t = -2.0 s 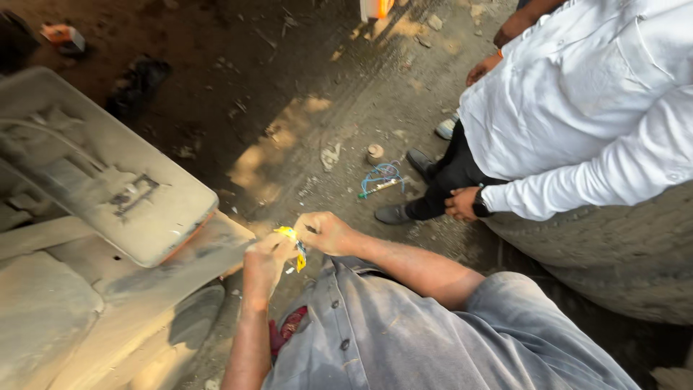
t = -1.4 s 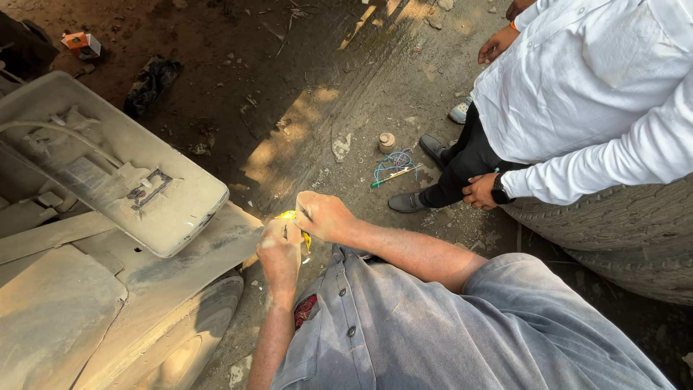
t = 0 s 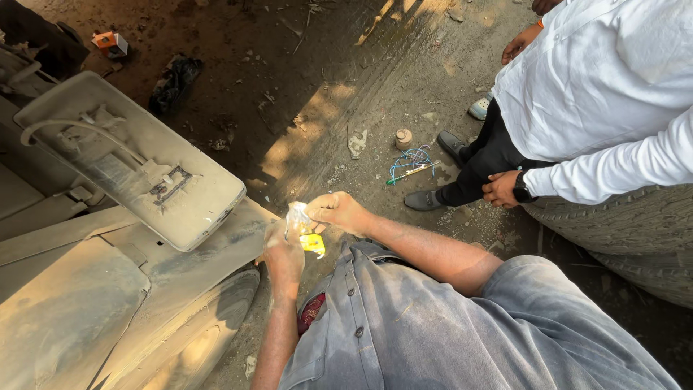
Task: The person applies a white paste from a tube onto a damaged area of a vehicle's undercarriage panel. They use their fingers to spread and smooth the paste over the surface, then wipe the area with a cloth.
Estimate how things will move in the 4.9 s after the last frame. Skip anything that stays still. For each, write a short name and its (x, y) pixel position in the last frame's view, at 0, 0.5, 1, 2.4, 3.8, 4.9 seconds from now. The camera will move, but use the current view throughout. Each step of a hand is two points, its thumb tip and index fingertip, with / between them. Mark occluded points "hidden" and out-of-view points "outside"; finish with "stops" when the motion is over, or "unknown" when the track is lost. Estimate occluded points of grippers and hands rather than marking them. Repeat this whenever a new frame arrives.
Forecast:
small white glue tube: (302, 218) (307, 225) (314, 185) (298, 194) hidden (139, 173)
yellow foil wrapper: (307, 235) (312, 239) (297, 360) stops
left hand: (294, 226)/(291, 221) (303, 229)/(297, 227) (285, 243)/(277, 233) (295, 197)/(296, 191) (263, 171)/(269, 173) (143, 183)/(148, 176)
right hand: (311, 214)/(306, 217) (316, 225)/(320, 220) (326, 188)/(328, 194) (299, 188)/(296, 182) (284, 172)/(275, 168) (171, 174)/(144, 173)

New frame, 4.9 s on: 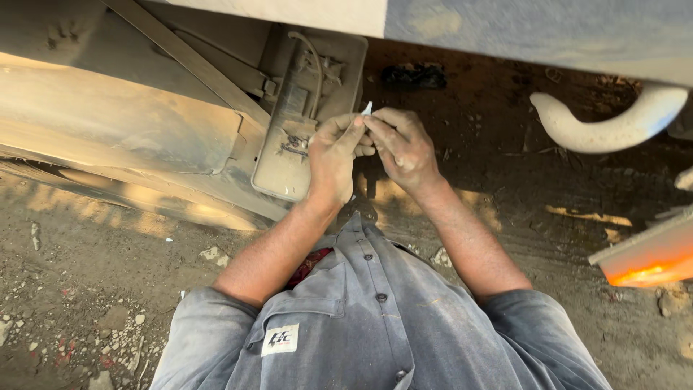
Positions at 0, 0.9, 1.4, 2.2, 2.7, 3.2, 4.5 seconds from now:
small white glue tube: (366, 113) (334, 51) (340, 51) (325, 47) (332, 49) stops
left hand: (359, 119)/(365, 118) (100, 55)/(105, 41) (85, 52)/(95, 39) (79, 46)/(87, 36) (77, 48)/(89, 39) (78, 43)/(86, 24) (84, 49)/(93, 39)
right hand: (376, 134)/(369, 118) (332, 49)/(335, 38) (345, 46)/(345, 41) (321, 21)/(320, 9) (323, 40)/(324, 17) (337, 36)/(342, 33) (335, 43)/(334, 43)

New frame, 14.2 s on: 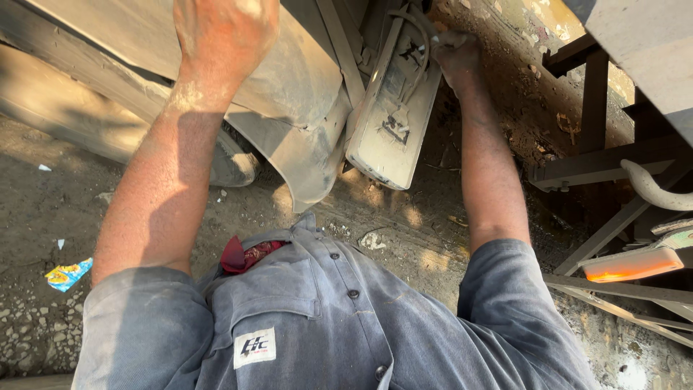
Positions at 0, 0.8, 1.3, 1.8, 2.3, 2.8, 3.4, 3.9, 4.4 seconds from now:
small white glue tube: (436, 40) (427, 48) (428, 61) (428, 69) (429, 67) (426, 68) (454, 82) hidden hidden
left hand: outside outside outside outside outside outside outside (173, 29)/(176, 15) (208, 125)/(234, 129)
right hand: (434, 44)/(432, 39) (422, 50)/(425, 51) (425, 60)/(428, 62) (425, 67)/(428, 69) (424, 66)/(429, 65) (428, 63)/(424, 68) (452, 86)/(459, 77) (326, 29)/(321, 6) outside

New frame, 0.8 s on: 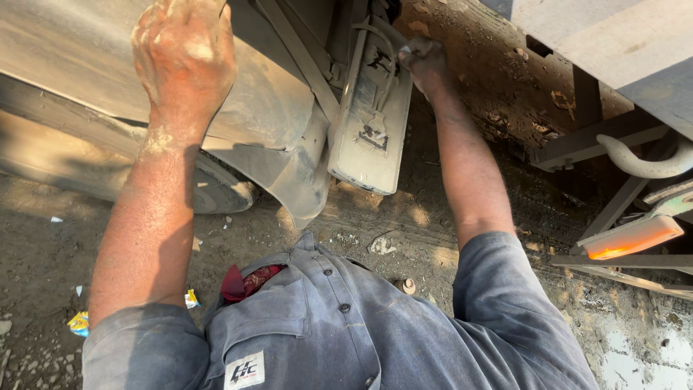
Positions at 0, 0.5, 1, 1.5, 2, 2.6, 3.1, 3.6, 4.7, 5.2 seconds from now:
small white glue tube: (405, 51) (408, 63) (409, 70) (410, 69) (407, 71) (437, 80) hidden hidden hidden hidden
left hand: (217, 21)/(215, 5) (213, 20)/(212, 10) (217, 21)/(214, 1) (208, 21)/(214, 23) (220, 18)/(218, 9) (229, 5)/outside (152, 74)/(154, 60) (203, 157)/(228, 157) (158, 142)/(185, 131) (181, 115)/(210, 109)
right hand: (400, 53)/(403, 54) (405, 63)/(408, 64) (406, 69)/(410, 70) (404, 68)/(409, 67) (407, 66)/(404, 70) (436, 83)/(441, 74) (300, 50)/(293, 28) outside outside outside

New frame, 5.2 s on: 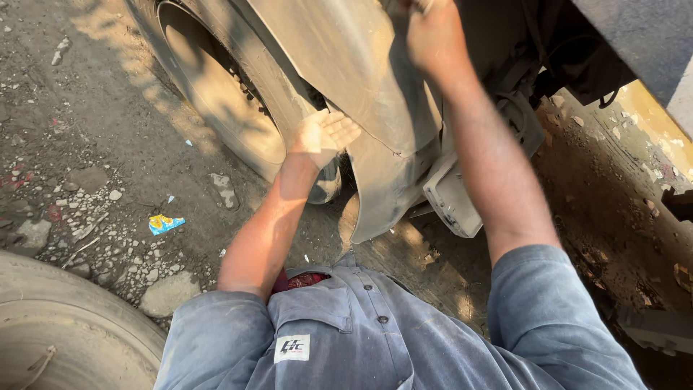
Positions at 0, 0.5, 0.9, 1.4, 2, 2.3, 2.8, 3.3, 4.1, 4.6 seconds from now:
dusty tail light housing: (455, 193) (455, 193) (455, 193) (455, 193) (455, 193) (455, 193) (446, 173) (457, 161) (476, 176) (478, 183)
left hand: (326, 107)/(346, 113) (335, 116)/(355, 119) (333, 115)/(346, 119) (317, 161)/(328, 168) (338, 186)/(343, 196) (427, 151)/(430, 160) (475, 163)/(463, 159) (442, 123)/(435, 114) (440, 149)/(453, 158) (436, 155)/(447, 154)

